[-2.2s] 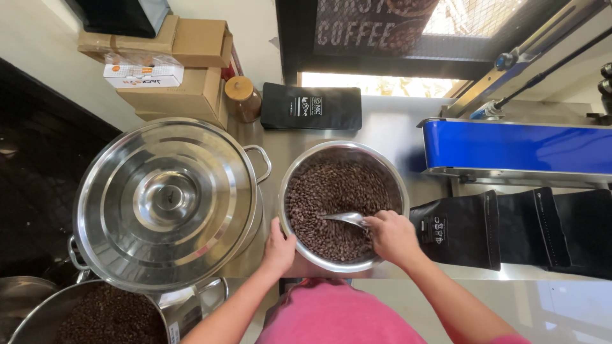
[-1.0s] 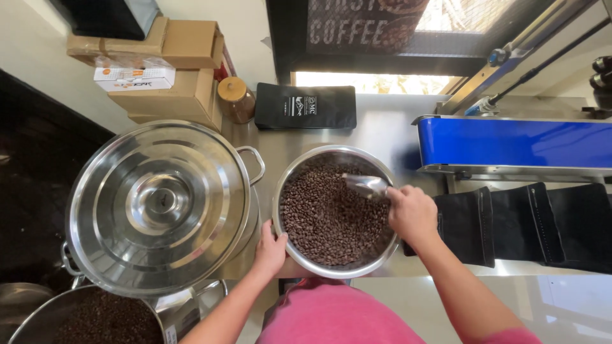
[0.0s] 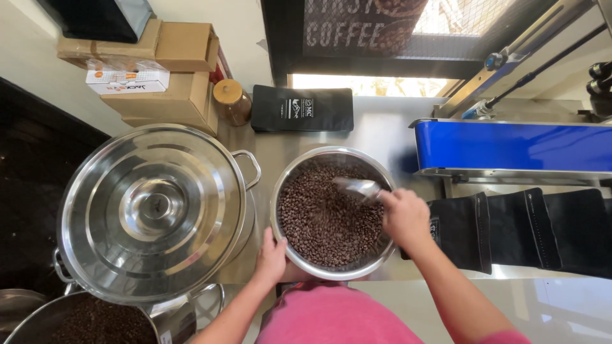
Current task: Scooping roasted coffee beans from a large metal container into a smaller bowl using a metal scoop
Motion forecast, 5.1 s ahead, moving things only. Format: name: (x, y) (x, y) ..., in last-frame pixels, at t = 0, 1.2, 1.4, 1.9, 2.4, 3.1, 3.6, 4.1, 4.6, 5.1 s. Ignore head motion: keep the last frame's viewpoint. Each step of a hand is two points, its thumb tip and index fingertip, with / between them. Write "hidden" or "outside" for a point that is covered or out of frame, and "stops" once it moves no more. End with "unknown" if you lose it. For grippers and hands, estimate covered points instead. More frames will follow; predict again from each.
metal scoop: (360, 188) (351, 179) (338, 201) (337, 215) (338, 194) (355, 197) (347, 219) (353, 208) (344, 213) (351, 210)
left hand: (283, 239)/(278, 233) (286, 232)/(269, 223) (279, 218)/(264, 207) (287, 238)/(278, 233) (284, 219)/(268, 210) (286, 235)/(271, 223) (294, 247)/(274, 232) (280, 237)/(266, 221) (286, 238)/(271, 222) (281, 239)/(267, 224)
right hand: (391, 208)/(380, 197) (377, 197)/(368, 186) (369, 215)/(352, 204) (368, 231)/(353, 219) (361, 208)/(354, 203) (388, 214)/(380, 207) (374, 228)/(365, 224) (384, 222)/(378, 218) (369, 219)/(365, 216) (380, 224)/(374, 220)

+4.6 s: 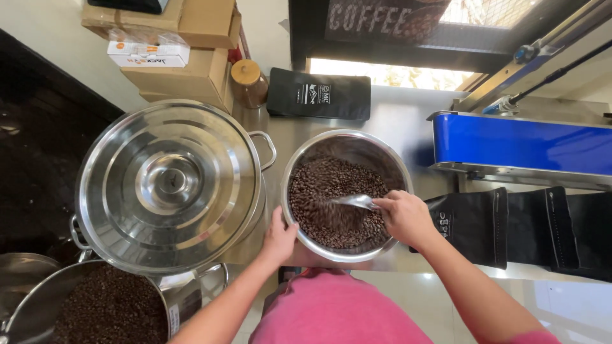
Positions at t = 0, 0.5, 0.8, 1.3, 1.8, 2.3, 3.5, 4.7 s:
metal scoop: (357, 202) (364, 199) (350, 181) (350, 193) (355, 176) (360, 186) (348, 207) (379, 180)
left hand: (296, 223)/(281, 206) (291, 223)/(278, 208) (291, 215)/(279, 201) (299, 234)/(291, 226) (293, 215)/(280, 202) (305, 231)/(295, 228) (291, 216)/(288, 217) (302, 222)/(284, 210)
right hand: (382, 208)/(378, 206) (393, 215)/(386, 210) (371, 193)/(366, 189) (377, 208)/(365, 197) (376, 194)/(366, 183) (386, 208)/(375, 193) (378, 223)/(366, 212) (407, 204)/(405, 192)

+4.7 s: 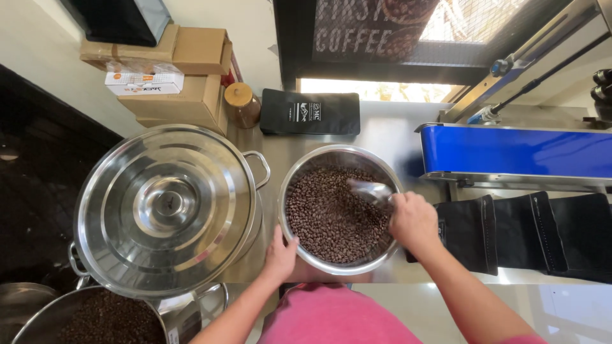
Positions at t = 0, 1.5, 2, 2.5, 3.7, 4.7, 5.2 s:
metal scoop: (371, 191) (358, 224) (363, 206) (353, 220) (362, 202) (364, 204) (370, 186)
left hand: (299, 237)/(280, 226) (300, 250)/(285, 238) (290, 238)/(277, 228) (303, 240)/(282, 233) (306, 256)/(290, 244) (308, 254)/(287, 242) (289, 235)/(278, 223)
right hand: (399, 213)/(397, 202) (377, 229)/(378, 226) (390, 217)/(387, 215) (376, 227)/(379, 227) (383, 213)/(378, 208) (385, 213)/(387, 214) (390, 196)/(394, 199)

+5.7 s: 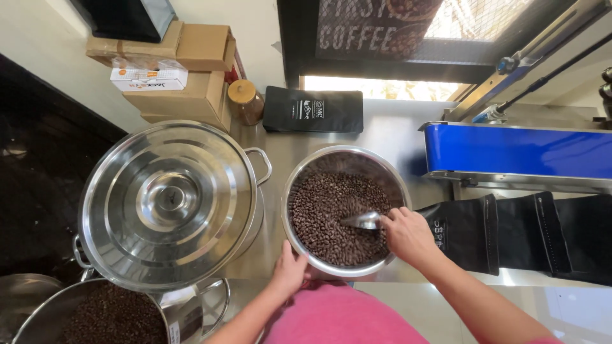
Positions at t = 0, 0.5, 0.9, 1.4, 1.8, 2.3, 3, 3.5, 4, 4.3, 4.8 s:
metal scoop: (364, 221) (375, 191) (352, 217) (354, 221) (344, 196) (344, 204) (357, 218) (356, 213) (355, 211) (355, 201) (362, 189)
left hand: (305, 253)/(300, 252) (292, 235)/(281, 223) (299, 233)/(284, 219) (290, 237)/(279, 222) (295, 221)/(282, 207) (302, 236)/(287, 222) (292, 228)/(282, 214) (289, 224)/(278, 212) (295, 231)/(280, 216) (306, 247)/(287, 233) (301, 233)/(284, 223)
right hand: (391, 227)/(381, 222) (399, 206)/(399, 207) (377, 225)/(375, 223) (376, 233)/(373, 230) (359, 207)/(360, 204) (362, 216)/(365, 217) (380, 227)/(383, 226) (379, 229)/(381, 227) (374, 222)/(375, 218) (372, 214)/(376, 214) (373, 204)/(378, 206)

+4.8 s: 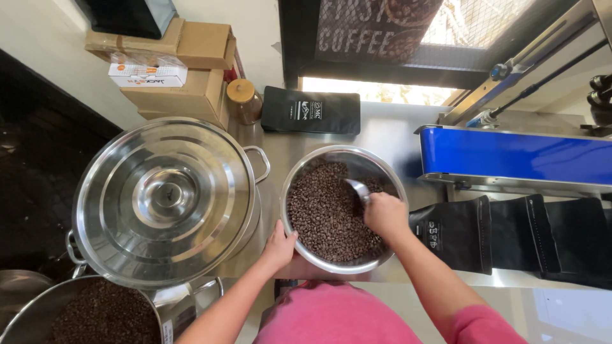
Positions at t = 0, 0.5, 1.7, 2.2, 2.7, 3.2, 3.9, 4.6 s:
metal scoop: (359, 189) (362, 200) (346, 201) (357, 201) (369, 192) (370, 183) (346, 209) (352, 213)
left hand: (297, 232)/(281, 222) (300, 248)/(291, 245) (282, 218)/(270, 202) (285, 222)/(274, 205) (295, 229)/(278, 213) (300, 238)/(285, 224) (299, 240)/(284, 225) (283, 221)/(274, 212)
right hand: (370, 205)/(374, 206) (388, 214)/(381, 206) (367, 202)/(362, 203) (386, 210)/(380, 208) (398, 199)/(394, 198) (396, 192)/(392, 188) (375, 222)/(368, 216) (378, 221)/(375, 220)

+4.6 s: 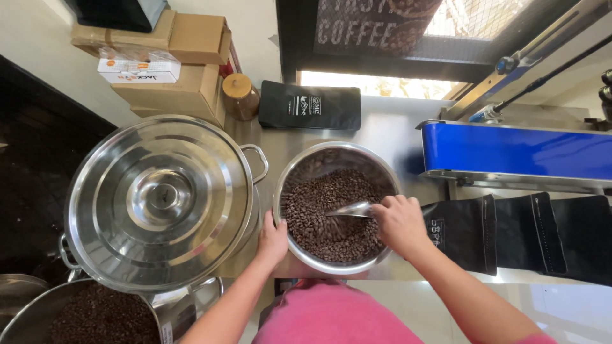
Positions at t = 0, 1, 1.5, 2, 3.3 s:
metal scoop: (354, 210) (367, 189) (347, 176) (364, 212) (337, 203)
left hand: (283, 219)/(273, 209) (291, 240)/(290, 239) (283, 205)/(277, 206) (289, 225)/(281, 227) (288, 224)/(284, 229)
right hand: (380, 218)/(377, 217) (396, 203)/(389, 195) (371, 188)/(365, 186) (376, 227)/(376, 224) (359, 210)/(355, 206)

